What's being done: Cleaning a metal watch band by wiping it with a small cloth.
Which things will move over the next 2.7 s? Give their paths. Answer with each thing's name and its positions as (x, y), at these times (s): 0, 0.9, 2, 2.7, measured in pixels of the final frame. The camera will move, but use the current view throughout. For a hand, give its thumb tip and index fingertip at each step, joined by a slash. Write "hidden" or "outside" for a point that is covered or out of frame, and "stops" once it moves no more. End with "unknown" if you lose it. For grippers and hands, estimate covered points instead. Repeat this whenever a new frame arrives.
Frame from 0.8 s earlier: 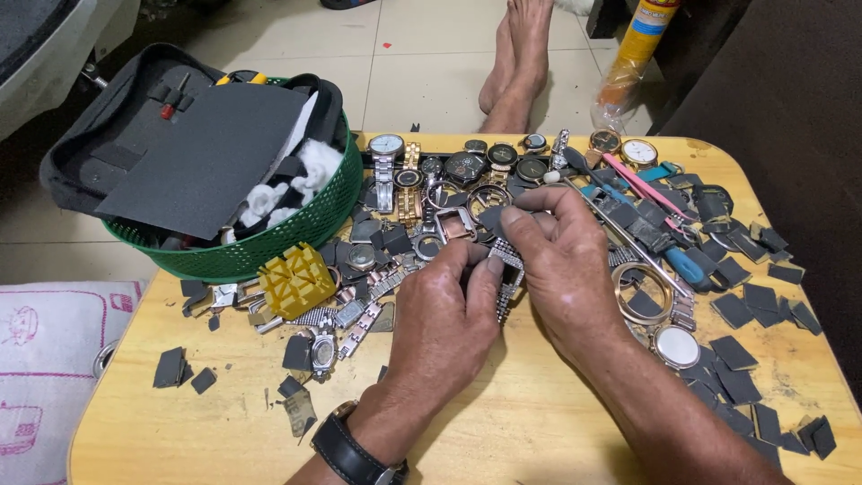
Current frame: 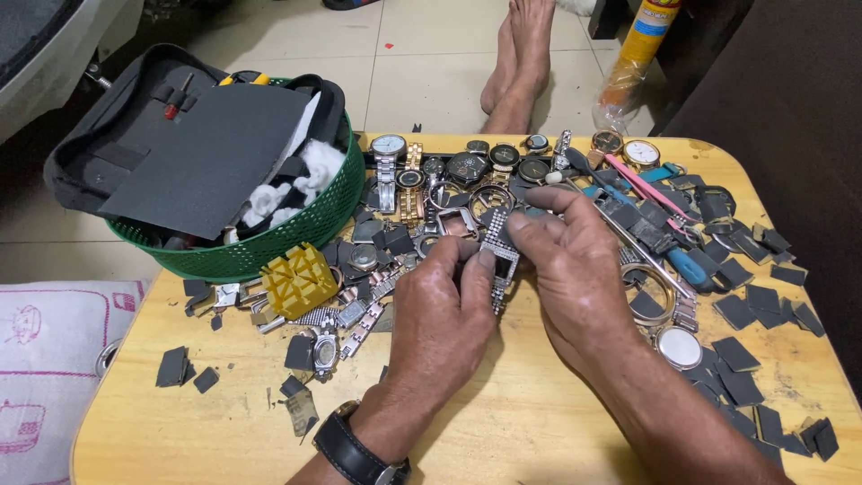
small dark gray cloth piece: (531, 214) (535, 212) (492, 231) (494, 218)
right hand: (513, 228)/(524, 193) (511, 226)/(516, 194) (501, 225)/(515, 193) (494, 244)/(505, 199)

